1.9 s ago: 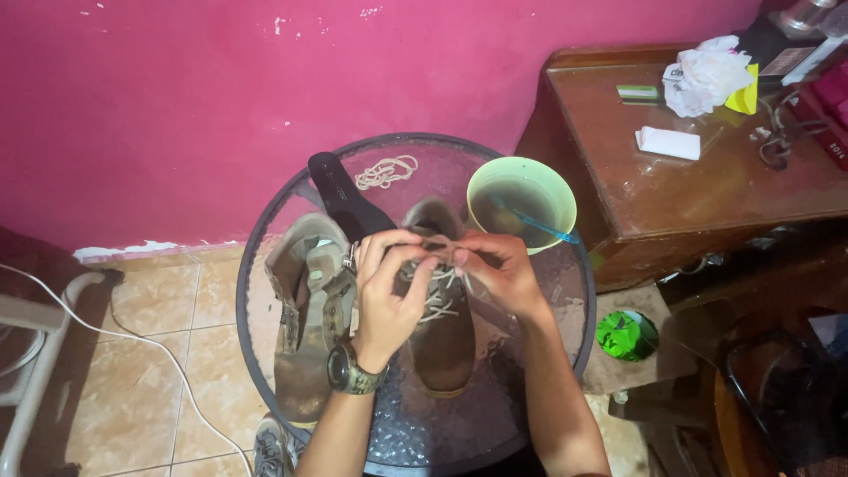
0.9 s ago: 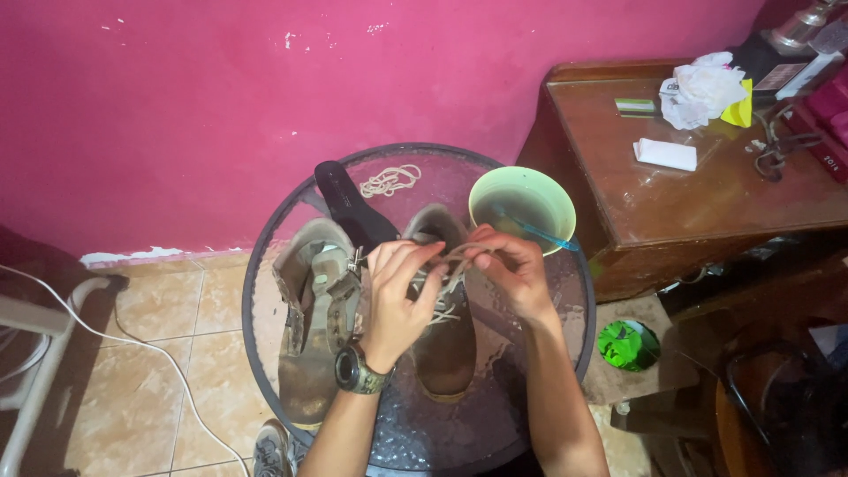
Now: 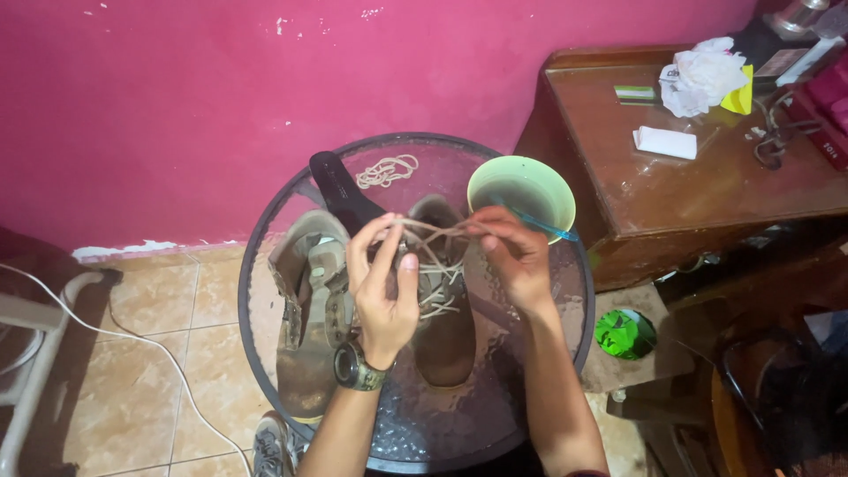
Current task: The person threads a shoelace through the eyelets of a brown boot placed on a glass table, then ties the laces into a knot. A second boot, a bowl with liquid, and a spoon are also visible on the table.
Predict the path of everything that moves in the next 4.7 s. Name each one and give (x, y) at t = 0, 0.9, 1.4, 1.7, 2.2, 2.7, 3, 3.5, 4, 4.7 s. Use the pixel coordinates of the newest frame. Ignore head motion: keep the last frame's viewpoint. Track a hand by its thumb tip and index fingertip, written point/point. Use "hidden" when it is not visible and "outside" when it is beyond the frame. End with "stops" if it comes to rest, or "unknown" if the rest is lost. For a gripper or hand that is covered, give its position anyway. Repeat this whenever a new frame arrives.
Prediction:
left hand: (407, 255)/(401, 224) (349, 240)/(323, 238) (402, 259)/(407, 235) (416, 253)/(418, 242) (398, 252)/(390, 250) (422, 254)/(421, 241) (428, 256)/(419, 248) (415, 248)/(410, 238) (409, 244)/(402, 242) (410, 243)/(399, 245)
right hand: (484, 241)/(475, 231) (589, 257)/(566, 255) (519, 283)/(520, 270) (441, 262)/(450, 248) (486, 246)/(487, 251) (464, 243)/(462, 238) (460, 241)/(457, 237) (480, 234)/(480, 239) (491, 237)/(493, 246) (500, 239)/(500, 244)

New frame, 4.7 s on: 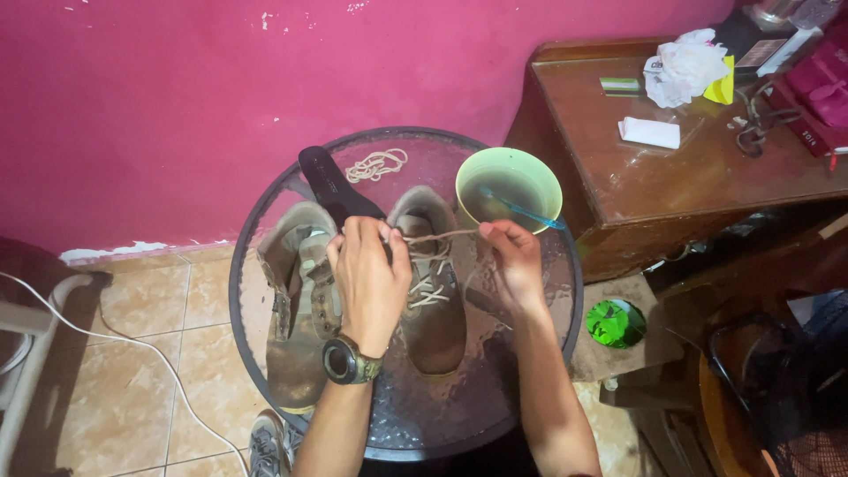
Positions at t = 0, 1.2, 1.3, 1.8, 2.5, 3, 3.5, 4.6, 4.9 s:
left hand: (397, 233)/(387, 235) (419, 228)/(417, 238) (414, 227)/(417, 228) (418, 242)/(418, 219) (426, 250)/(417, 229) (425, 251)/(418, 217) (426, 251)/(415, 217) (430, 252)/(421, 218) (424, 247)/(411, 214)
right hand: (488, 228)/(488, 234) (468, 212)/(460, 212) (463, 212)/(457, 215) (452, 234)/(450, 209) (441, 243)/(436, 224) (446, 241)/(440, 228) (455, 238)/(442, 227) (446, 244)/(440, 233) (447, 255)/(442, 247)

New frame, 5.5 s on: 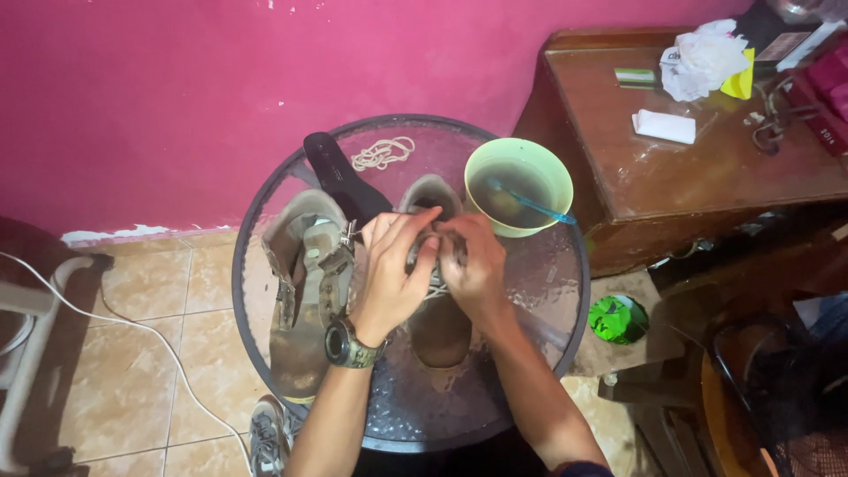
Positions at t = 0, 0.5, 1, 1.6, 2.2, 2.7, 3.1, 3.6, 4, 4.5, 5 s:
left hand: (433, 241)/(437, 213) (428, 239)/(430, 230) (426, 247)/(422, 230) (396, 256)/(397, 250) (394, 254)/(395, 243) (412, 265)/(414, 223) (415, 260)/(425, 232) (451, 274)/(421, 206) (453, 284)/(411, 202) (456, 284)/(403, 199) (461, 273)/(403, 199)
right hand: (442, 234)/(448, 224) (449, 237)/(461, 229) (476, 241)/(477, 230) (502, 241)/(501, 228) (498, 246)/(495, 235) (485, 244)/(491, 219) (462, 254)/(456, 227) (451, 228)/(439, 209) (438, 222)/(423, 207) (427, 222)/(427, 209) (427, 217)/(425, 208)

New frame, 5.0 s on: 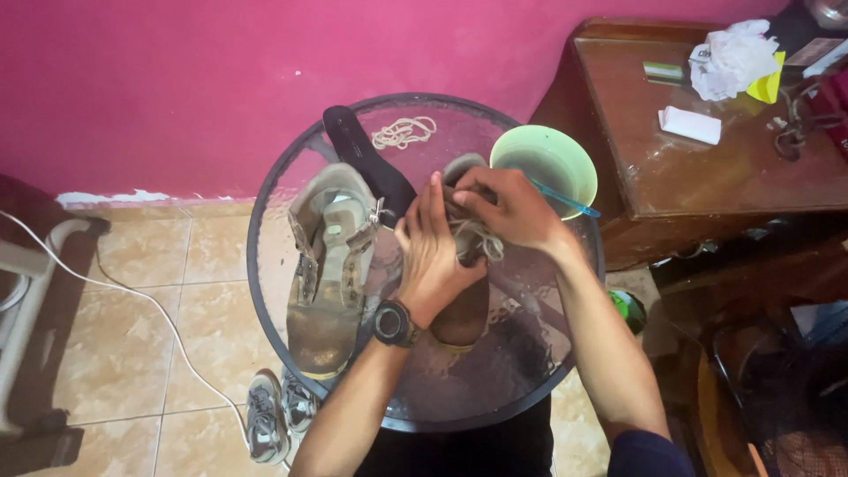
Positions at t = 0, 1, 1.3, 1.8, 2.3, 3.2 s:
brown laced boot: (462, 258) (465, 249) (467, 252) (464, 252) (469, 238) (466, 230)
blue toothbrush: (564, 199) (545, 192) (548, 187) (584, 187) (574, 203) (584, 204)
left hand: (482, 259)/(432, 180) (486, 256)/(431, 179) (451, 245)/(438, 175) (464, 227)/(415, 171) (492, 248)/(428, 182) (491, 312)/(434, 245)
right hand: (457, 200)/(455, 190) (555, 198)/(565, 186) (572, 198)/(579, 196) (604, 224)/(605, 206) (578, 244)/(584, 224) (582, 250)/(591, 226)

